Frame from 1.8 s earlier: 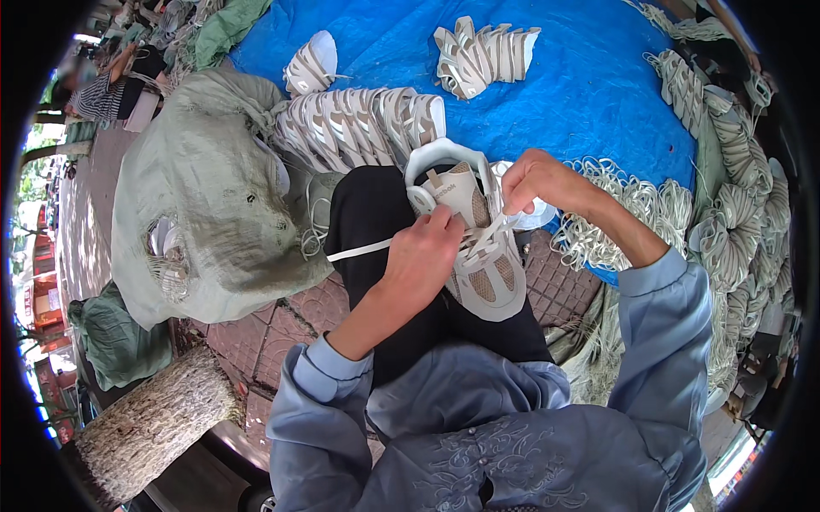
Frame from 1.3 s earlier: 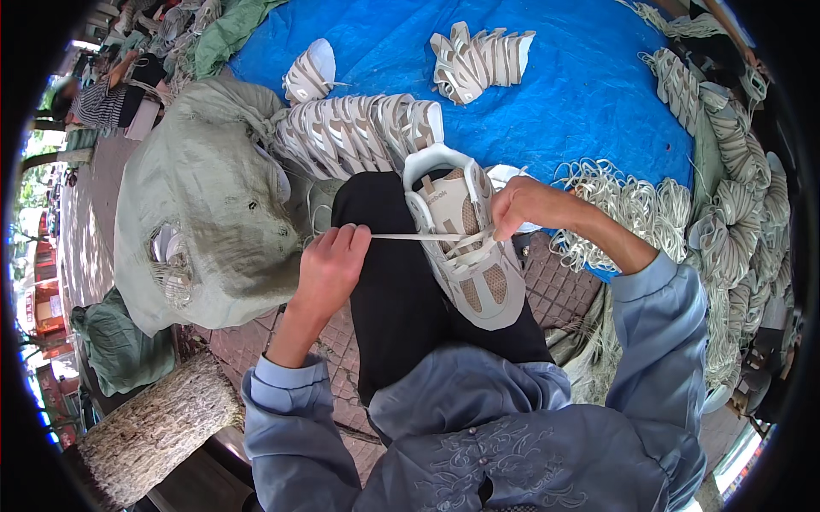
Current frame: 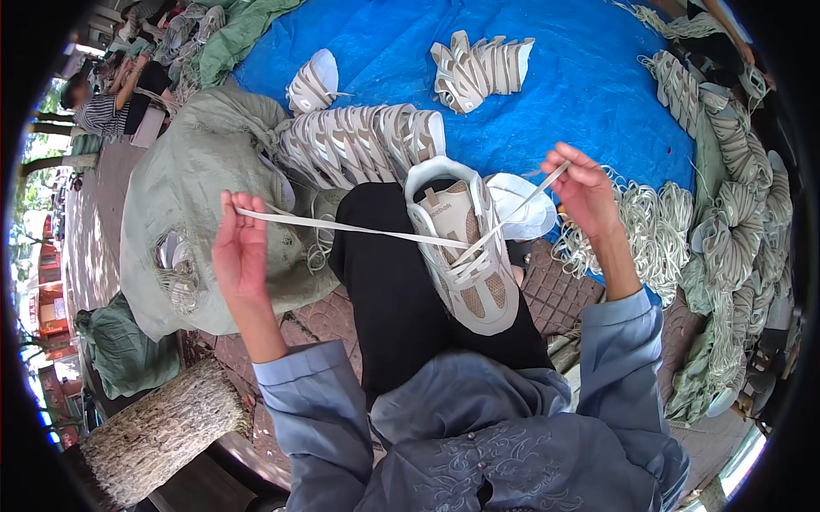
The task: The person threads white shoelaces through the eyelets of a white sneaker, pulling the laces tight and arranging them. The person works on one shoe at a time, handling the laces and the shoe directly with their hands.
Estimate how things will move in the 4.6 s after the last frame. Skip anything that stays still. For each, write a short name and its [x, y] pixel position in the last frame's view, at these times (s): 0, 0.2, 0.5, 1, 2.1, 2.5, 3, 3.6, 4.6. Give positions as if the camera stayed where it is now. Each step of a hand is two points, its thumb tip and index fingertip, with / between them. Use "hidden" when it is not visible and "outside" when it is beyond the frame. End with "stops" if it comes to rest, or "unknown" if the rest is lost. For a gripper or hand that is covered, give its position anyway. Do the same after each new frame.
white shoelace: [469, 253] [465, 256] [465, 259] [468, 259] [472, 260] [472, 257] [457, 266] [454, 263] [456, 271]
left hand: [223, 211]/[228, 192] [154, 263]/[152, 245] [128, 294]/[125, 282] [431, 259]/[432, 247] [338, 290]/[338, 278] [207, 270]/[211, 261] [141, 337]/[145, 337] [308, 250]/[315, 245] [439, 272]/[440, 248]
right hand: [566, 160]/[554, 145] [607, 136]/[592, 125] [631, 121]/[616, 111] [661, 99]/[642, 78] [753, 108]/[744, 94] unknown

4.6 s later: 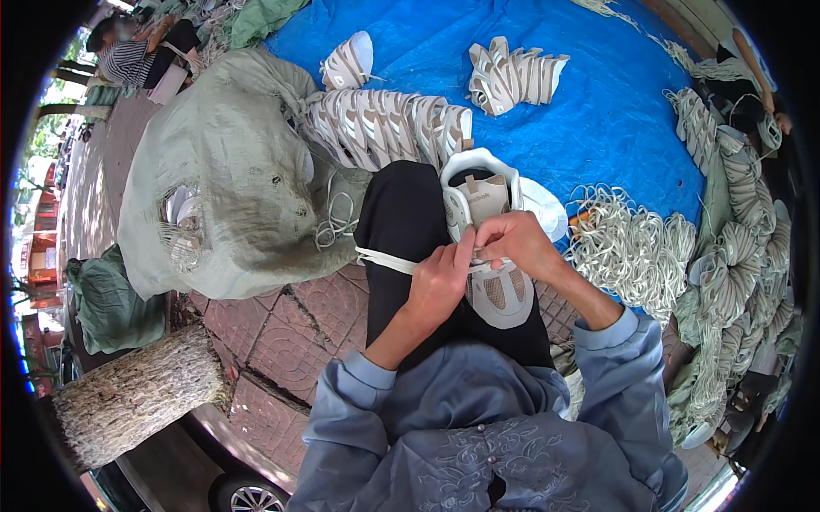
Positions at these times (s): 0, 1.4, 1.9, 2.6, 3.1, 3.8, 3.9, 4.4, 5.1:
white shoelace: [479, 260] [490, 255] [493, 255] [470, 254] [485, 244] [486, 248] [488, 248] [482, 248] [479, 249]
left hand: [460, 259]/[467, 235] [484, 248]/[482, 245] [495, 232]/[493, 236] [413, 283]/[426, 288] [161, 242]/[164, 233] [457, 258]/[468, 245] [461, 257]/[469, 245] [443, 236]/[448, 235] [458, 253]/[460, 246]
right hand: [480, 253]/[478, 250] [507, 256]/[507, 251] [513, 241]/[515, 240] [478, 276]/[480, 266] [682, 128]/[678, 132] [533, 236]/[527, 219] [512, 243]/[503, 233] [499, 247]/[492, 235] [498, 250]/[490, 237]

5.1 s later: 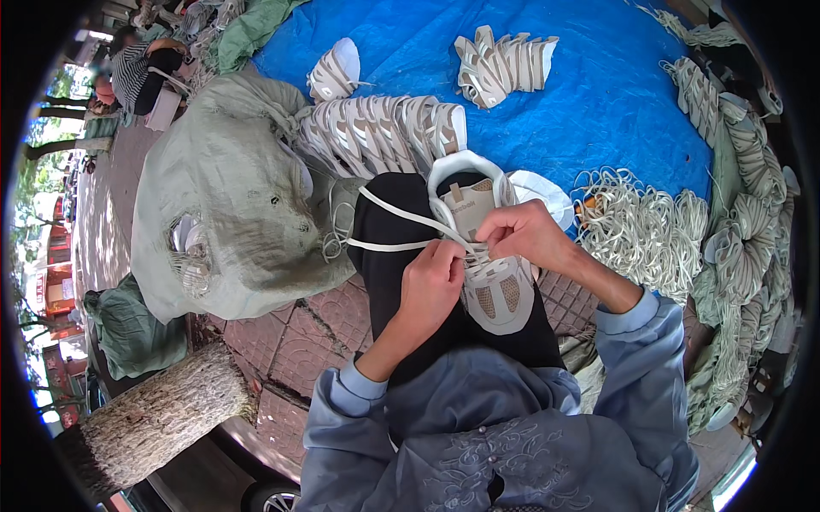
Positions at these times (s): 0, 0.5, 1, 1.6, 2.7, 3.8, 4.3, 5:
white shoelace: [475, 253] [479, 252] [487, 248] [483, 243] [483, 248] [484, 249] [489, 244] [489, 245]
left hand: [456, 259]/[456, 253] [452, 268]/[467, 258] [472, 266]/[474, 256] [466, 262]/[464, 257] [452, 258]/[455, 252] [454, 262]/[453, 256] [446, 260]/[449, 246] [377, 266]/[381, 245]
right hand: [495, 253]/[486, 241] [498, 244]/[488, 233] [505, 242]/[498, 230] [511, 225]/[504, 227] [510, 235]/[501, 228] [512, 219]/[505, 221] [541, 213]/[542, 214] [562, 181]/[553, 172]

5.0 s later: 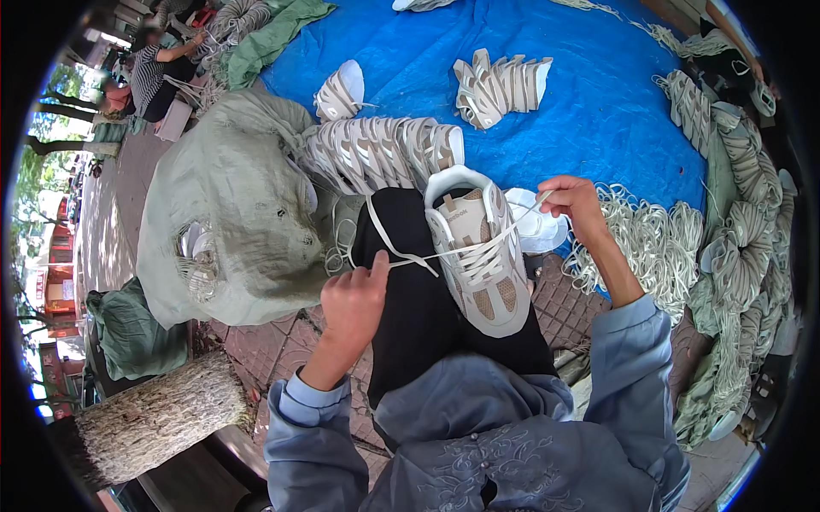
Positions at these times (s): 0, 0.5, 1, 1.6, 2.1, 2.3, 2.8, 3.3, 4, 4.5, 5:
white and beige sneaker upper: [478, 252] [480, 261] [475, 257] [469, 250] [470, 252] [469, 253] [470, 251] [468, 255] [472, 254] [469, 258] [453, 247]
white shoelace: [479, 256] [480, 261] [474, 260] [456, 258] [457, 267] [458, 267] [471, 264] [467, 262] [479, 267] [468, 271] [412, 268]
left hand: [374, 275]/[378, 255] [181, 273]/[186, 260] [162, 308]/[163, 303] [422, 250]/[422, 247] [436, 267]/[435, 265] [435, 266]/[434, 265] [448, 268]/[449, 246] [447, 260]/[437, 263] [470, 241]/[470, 242] [461, 253]/[460, 256] [353, 260]/[371, 259]
right hand: [549, 196]/[540, 187] [671, 140]/[663, 124] [773, 152]/[767, 143] [468, 249]/[454, 241] [464, 269]/[455, 258] [463, 269]/[455, 258] [474, 253]/[469, 246] [494, 248]/[490, 241] [497, 244]/[502, 246] [487, 249]/[490, 240] [441, 281]/[443, 272]

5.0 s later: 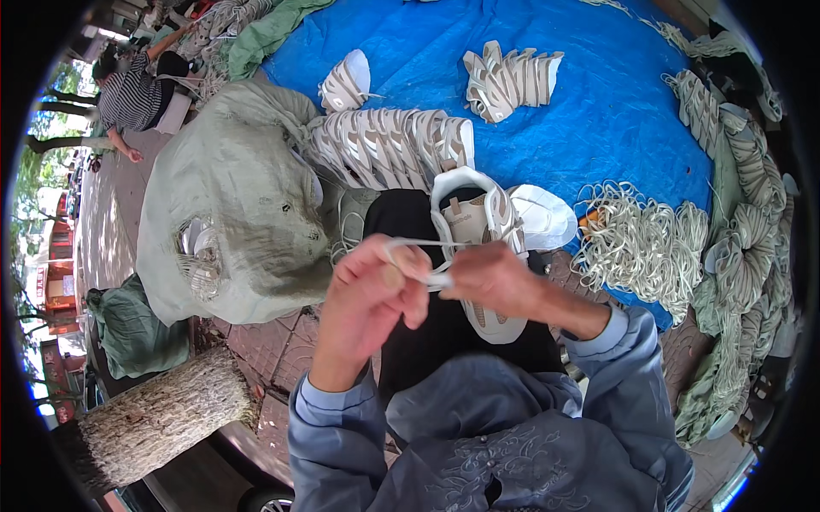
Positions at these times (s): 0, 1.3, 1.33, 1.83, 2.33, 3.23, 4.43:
white shoelace: [436, 273] [483, 256] stops
left hand: [378, 268]/[396, 266] [464, 274]/[462, 264] [464, 274]/[462, 265] [458, 253]/[452, 254] [464, 259]/[468, 249] [465, 266]/[465, 256] [459, 260]/[458, 252]
right hand: [461, 284]/[463, 274] [500, 244]/[492, 238] [500, 245]/[493, 238] [522, 212]/[510, 214] [520, 239]/[509, 227] [498, 205]/[502, 206] [514, 222]/[518, 222]

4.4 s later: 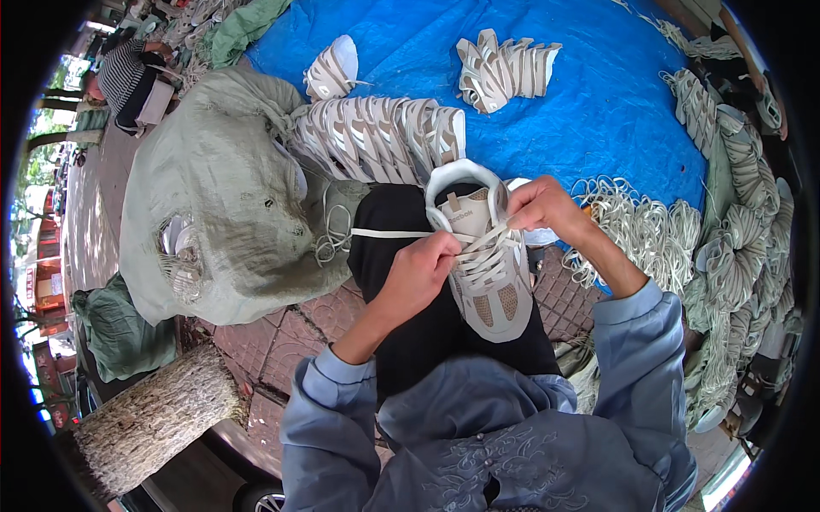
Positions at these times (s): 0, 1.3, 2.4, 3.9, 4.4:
left hand: [452, 261]/[452, 253] [481, 266]/[484, 252] [497, 264]/[496, 255] [320, 240]/[326, 238] [337, 209]/[349, 196]
right hand: [511, 223]/[515, 222] [511, 265]/[510, 253] [516, 271]/[518, 260] [516, 219]/[512, 204] [525, 188]/[516, 173]

